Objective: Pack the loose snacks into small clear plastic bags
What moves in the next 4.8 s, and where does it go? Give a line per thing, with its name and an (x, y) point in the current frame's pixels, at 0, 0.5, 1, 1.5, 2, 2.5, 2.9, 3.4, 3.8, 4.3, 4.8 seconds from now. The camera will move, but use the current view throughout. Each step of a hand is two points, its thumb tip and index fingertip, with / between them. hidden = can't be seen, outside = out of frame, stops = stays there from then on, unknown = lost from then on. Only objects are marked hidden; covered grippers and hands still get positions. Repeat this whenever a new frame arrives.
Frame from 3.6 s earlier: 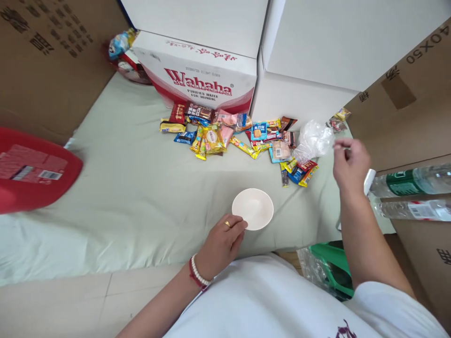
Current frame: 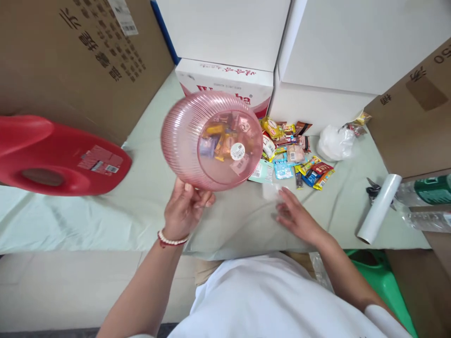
translucent pink plastic bowl: (212, 141) (297, 223) (417, 143) (369, 133) stops
clear plastic sheet: (273, 191) (275, 192) (278, 192) (262, 205) (261, 205) (256, 202) (269, 198) (274, 194) (280, 193) (260, 216) (254, 215)
left hand: (195, 186)/(198, 185) (265, 225)/(264, 231) (268, 203)/(275, 194) (249, 213)/(252, 196) (247, 201)/(246, 199) (245, 202)/(235, 190) (250, 216)/(249, 212) (265, 197)/(261, 197) (273, 191)/(276, 203) (221, 195)/(223, 205) (221, 208)/(220, 201)
right hand: (283, 214)/(280, 194) (328, 291)/(318, 247) (413, 176)/(421, 176) (355, 148)/(358, 147) (349, 157)/(347, 154) (268, 202)/(269, 203) (279, 193)/(282, 193) (293, 193)/(295, 193) (288, 201)/(290, 201) (294, 193)/(299, 196) (280, 188)/(279, 189)

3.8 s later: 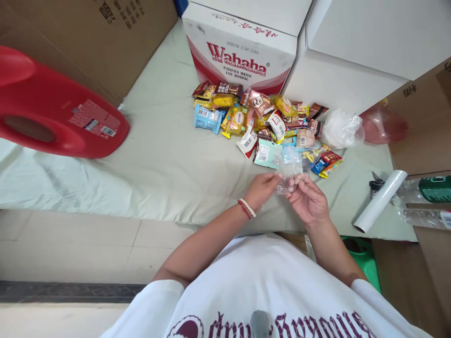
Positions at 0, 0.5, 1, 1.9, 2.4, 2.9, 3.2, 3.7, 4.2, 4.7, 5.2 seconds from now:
clear plastic sheet: (289, 174) (265, 196) (257, 195) (257, 193) (256, 197) (257, 196) (258, 197) (262, 194) (266, 195) (263, 198) (263, 198)
left hand: (282, 172)/(283, 185) (227, 170)/(228, 181) (224, 185)/(223, 178) (232, 188)/(232, 189) (230, 202)/(230, 192) (231, 202)/(233, 191) (236, 207)/(234, 191) (243, 191)/(231, 169) (251, 189)/(233, 171) (233, 190)/(233, 179) (244, 210)/(244, 187)
right hand: (299, 182)/(299, 183) (302, 177)/(304, 181) (285, 172)/(284, 173) (242, 236)/(224, 234) (275, 210)/(271, 194) (262, 225)/(251, 211) (254, 253)/(240, 254) (271, 213)/(263, 202) (269, 217)/(261, 198) (269, 217)/(262, 202) (292, 192)/(287, 190)

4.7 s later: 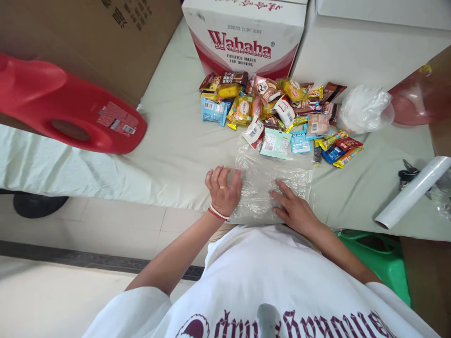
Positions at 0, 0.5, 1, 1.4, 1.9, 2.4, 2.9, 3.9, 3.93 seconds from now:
clear plastic sheet: (270, 188) (270, 188) (268, 188) (268, 188) (264, 189) (268, 174) (264, 173) (275, 182) (275, 182)
white and red snack packet: (254, 132) (254, 132) (247, 121) (264, 186) (264, 184) (264, 184) (264, 184) (270, 182) (271, 182)
left hand: (239, 180)/(239, 170) (250, 200)/(250, 177) (250, 214)/(245, 180) (246, 206)/(237, 177) (224, 218)/(235, 217) (233, 168)/(232, 167) (243, 174)/(228, 151) (262, 183)/(268, 177) (262, 183)/(268, 177)
right hand: (277, 208)/(269, 193) (300, 182)/(295, 180) (252, 123)/(250, 116) (261, 181)/(261, 180) (294, 224)/(289, 224) (300, 165)/(299, 164) (264, 154)/(262, 154) (284, 183)/(284, 176) (288, 180)/(292, 171)

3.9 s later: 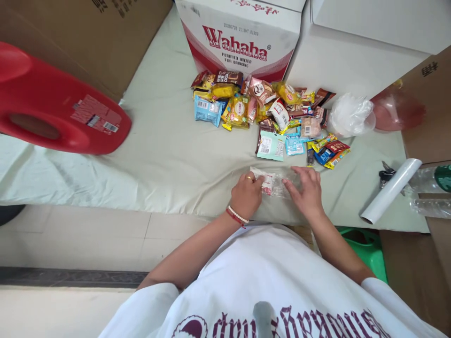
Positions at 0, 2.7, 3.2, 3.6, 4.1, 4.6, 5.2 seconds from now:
clear plastic sheet: (272, 184) (383, 104) (370, 112) stops
white and red snack packet: (267, 184) (383, 104) (371, 112) stops
clear plastic sheet: hidden hidden (269, 182) (256, 177) (249, 186) (258, 179) (265, 183)
left hand: (259, 186)/(264, 179) (225, 198)/(229, 196) (261, 179)/(255, 183) (240, 178)/(237, 181) (226, 168)/(220, 173) (226, 168)/(220, 161) (269, 179)/(269, 186)
right hand: (284, 182)/(287, 174) (377, 112)/(369, 107) (281, 174)/(275, 171) (275, 170)/(276, 169) (264, 186)/(264, 181) (290, 187)/(289, 187) (292, 208)/(285, 208)

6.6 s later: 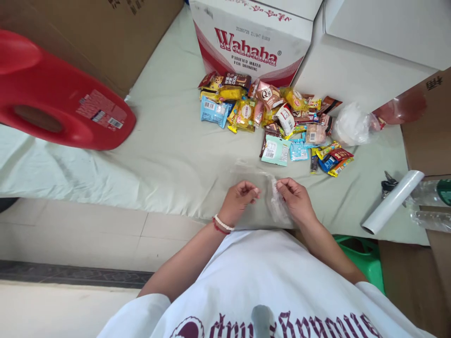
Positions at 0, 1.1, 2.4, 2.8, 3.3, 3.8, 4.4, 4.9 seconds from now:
clear plastic sheet: (271, 195) (263, 186) (251, 188) (243, 203) (254, 195) (248, 202) (255, 203) (250, 196)
left hand: (262, 189)/(256, 193) (264, 188)/(263, 195) (264, 205)/(267, 209) (202, 227)/(204, 224) (239, 193)/(236, 207) (213, 195)/(221, 196) (245, 175)/(239, 179) (195, 159)/(189, 159)
right hand: (277, 183)/(276, 188) (272, 189)/(270, 193) (271, 203)/(270, 192) (278, 200)/(280, 201) (287, 216)/(287, 209) (263, 177)/(262, 181) (268, 178)/(267, 178) (281, 174)/(280, 179)

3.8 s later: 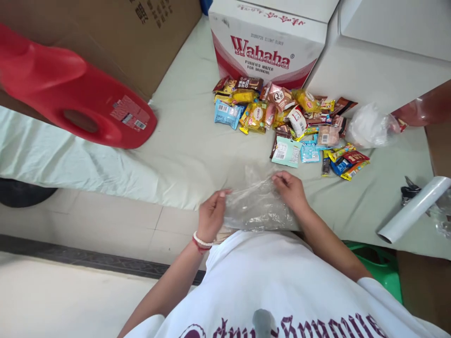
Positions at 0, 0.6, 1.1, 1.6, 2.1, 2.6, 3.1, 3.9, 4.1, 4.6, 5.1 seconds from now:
clear plastic sheet: (258, 202) (264, 204) (259, 196) (274, 199) (296, 196) (273, 195) (256, 191) (251, 185) stops
yellow cake snack packet: (256, 115) (256, 115) (256, 115) (256, 115) (256, 115) (256, 115) (256, 115) (256, 115) (255, 115) (242, 179) (247, 182)
left hand: (224, 194)/(232, 195) (255, 175)/(250, 179) (209, 159)/(203, 159) (257, 187)/(259, 168) (277, 175)/(271, 167) (231, 201)/(222, 204) (232, 199)/(240, 194) (233, 182)/(220, 164) (232, 180)/(220, 164) (222, 188)/(211, 174) (218, 220)/(227, 211)
right hand: (272, 178)/(272, 182) (278, 180)/(277, 180) (291, 176)/(290, 181) (303, 178)/(302, 182) (330, 165)/(330, 168) (285, 154)/(280, 155) (248, 145)/(244, 143) (256, 130)/(267, 122) (244, 117)/(258, 102) (251, 188)/(239, 174) (278, 219)/(271, 221)

